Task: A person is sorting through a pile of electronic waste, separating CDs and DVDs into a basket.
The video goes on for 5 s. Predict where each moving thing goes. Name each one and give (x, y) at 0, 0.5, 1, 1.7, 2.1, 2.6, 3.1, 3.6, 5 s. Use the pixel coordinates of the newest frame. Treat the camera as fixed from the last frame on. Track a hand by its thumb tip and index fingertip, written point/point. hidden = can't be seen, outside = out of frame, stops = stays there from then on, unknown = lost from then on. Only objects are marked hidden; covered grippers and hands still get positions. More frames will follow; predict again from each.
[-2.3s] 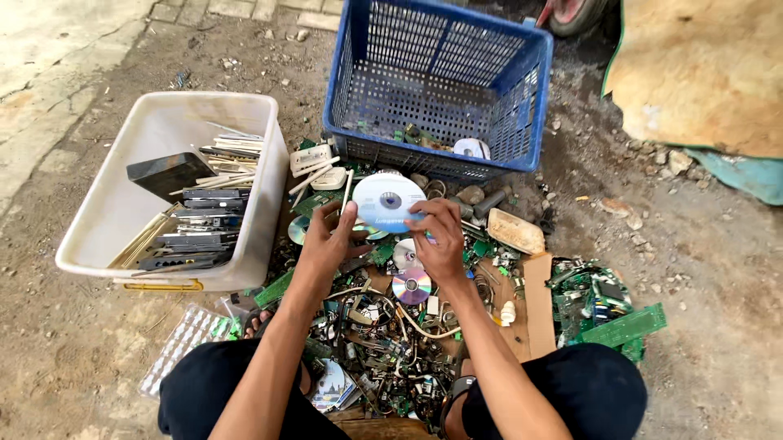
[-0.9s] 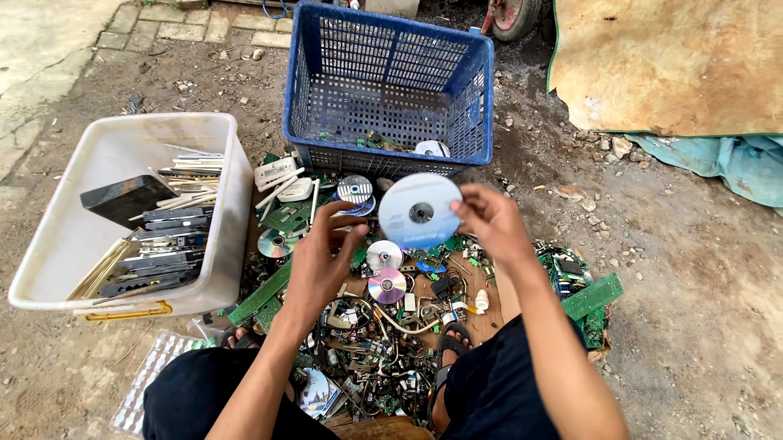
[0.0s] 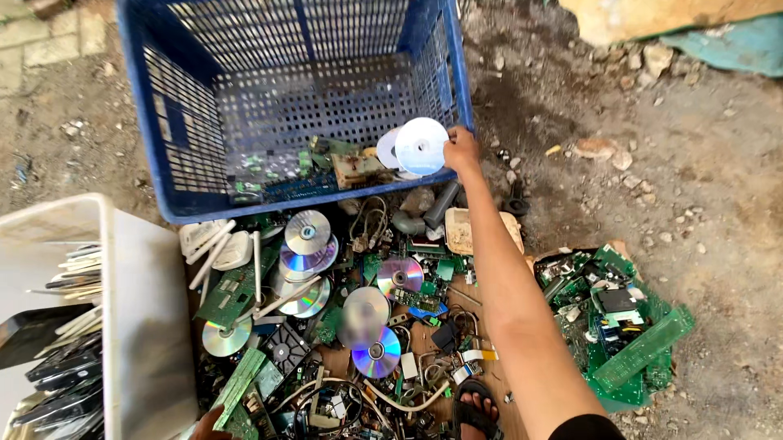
light blue labelled disc: (422, 145) (412, 148) (400, 166) stops
copper-orange disc with purple underside: (376, 351) (376, 351) (376, 351) (376, 351) (387, 370) (311, 412) outside outside (418, 144)
right hand: (448, 141)/(444, 137) (437, 144)/(434, 140) (431, 144)/(426, 136) (377, 329)/(379, 312) (388, 357)/(407, 329) (354, 380)/(363, 377) outside outside (442, 137)/(441, 136)

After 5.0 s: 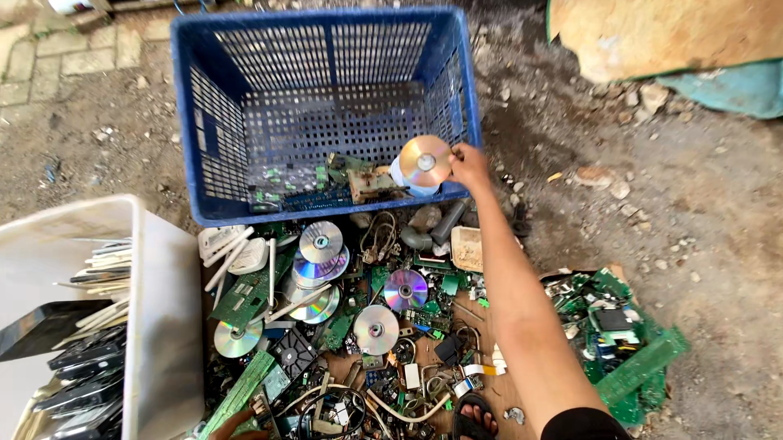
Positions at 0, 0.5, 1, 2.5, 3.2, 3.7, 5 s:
copper-orange disc with purple underside: (426, 161) (418, 172) (416, 181) stops
pink picture-printed disc: (376, 329) (376, 329) (376, 329) (347, 375) outside outside (430, 164)
right hand: (449, 156)/(447, 155) (442, 163)/(438, 165) (425, 177)/(423, 178) (379, 389)/(386, 383) outside outside (450, 157)/(448, 154)

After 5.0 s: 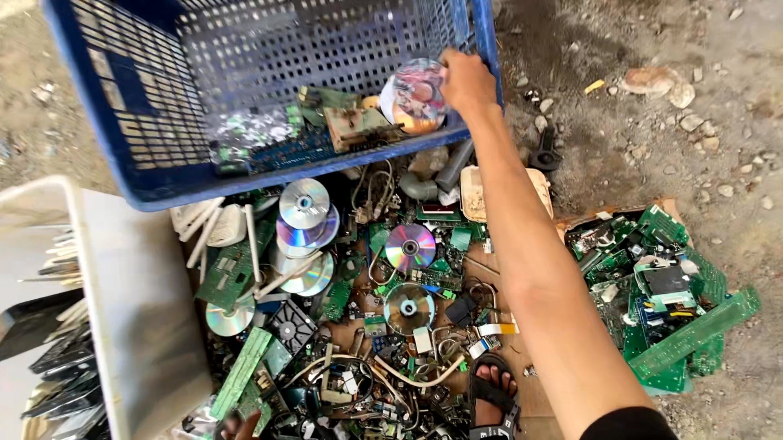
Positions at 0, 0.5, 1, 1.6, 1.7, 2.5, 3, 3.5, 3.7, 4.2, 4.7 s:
pink picture-printed disc: (421, 89) (427, 110) (397, 119) stops
clear disc with peeling label: (409, 308) (409, 308) (409, 308) (409, 308) (402, 314) outside outside outside outside outside outside
right hand: (446, 78)/(443, 72) (449, 96)/(441, 79) (425, 113)/(419, 105) (426, 310)/(387, 296) (416, 318)/(398, 314) outside outside outside outside outside outside

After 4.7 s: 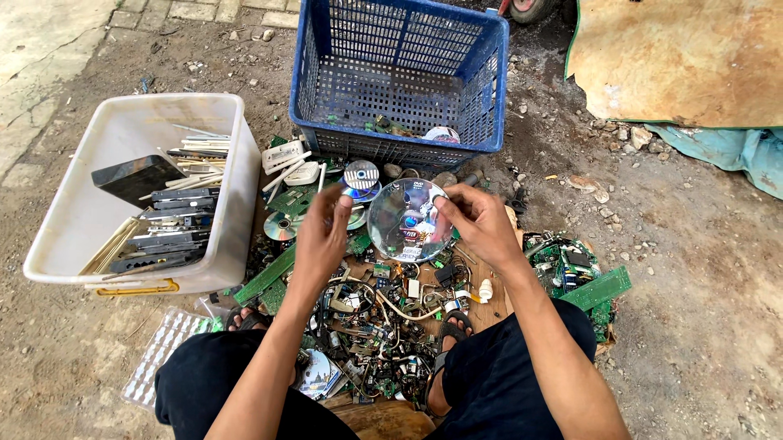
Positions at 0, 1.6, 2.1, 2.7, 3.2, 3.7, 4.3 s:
clear disc with peeling label: (410, 220) (452, 141) (446, 145) (445, 137) stops
white disc with purple underside: (419, 229) (419, 229) (419, 229) (416, 230) (412, 252) (382, 290) (406, 193)
right hand: (436, 204)/(431, 205) (467, 128)/(461, 128) (460, 137)/(460, 128) (416, 207)/(420, 210) (408, 267)/(401, 245) (376, 294)/(376, 287) (420, 184)/(420, 178)

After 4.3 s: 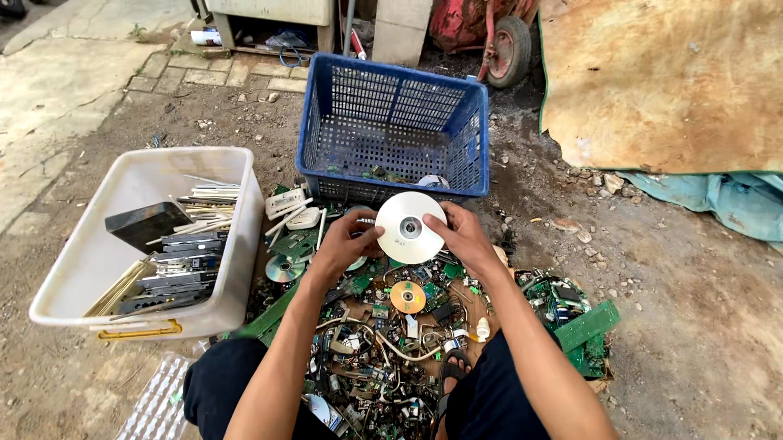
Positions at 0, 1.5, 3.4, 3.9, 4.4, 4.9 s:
white disc with purple underside: (410, 227) (403, 212) (442, 188) (436, 188) stops
right hand: (424, 217)/(423, 212) (440, 221)/(441, 216) (460, 187)/(458, 179) (456, 178)/(456, 174) (402, 321)/(405, 299) (407, 313)/(406, 312)

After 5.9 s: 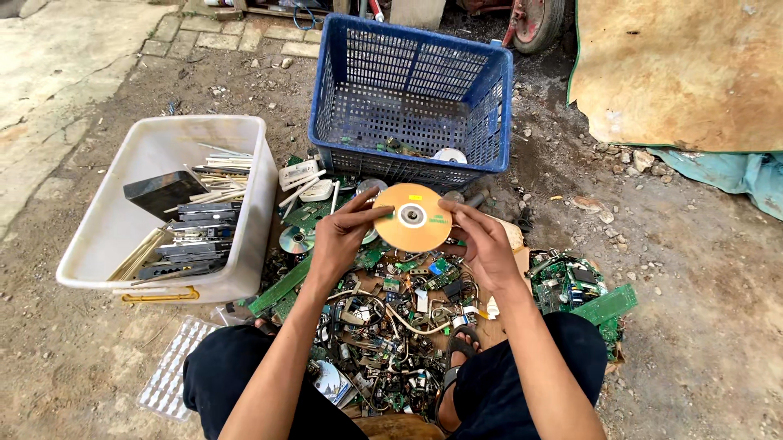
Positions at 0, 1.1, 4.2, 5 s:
gold disc with green markings: (412, 216) (427, 227) (453, 158) (453, 158)
green and white disc with silver underside: (371, 189) (371, 189) (379, 198) (405, 224)
left hand: (376, 217)/(389, 207) (387, 230)/(391, 221) unknown
right hand: (458, 217)/(444, 203) (459, 229)/(463, 230) (389, 207)/(394, 211) (440, 229)/(437, 231)

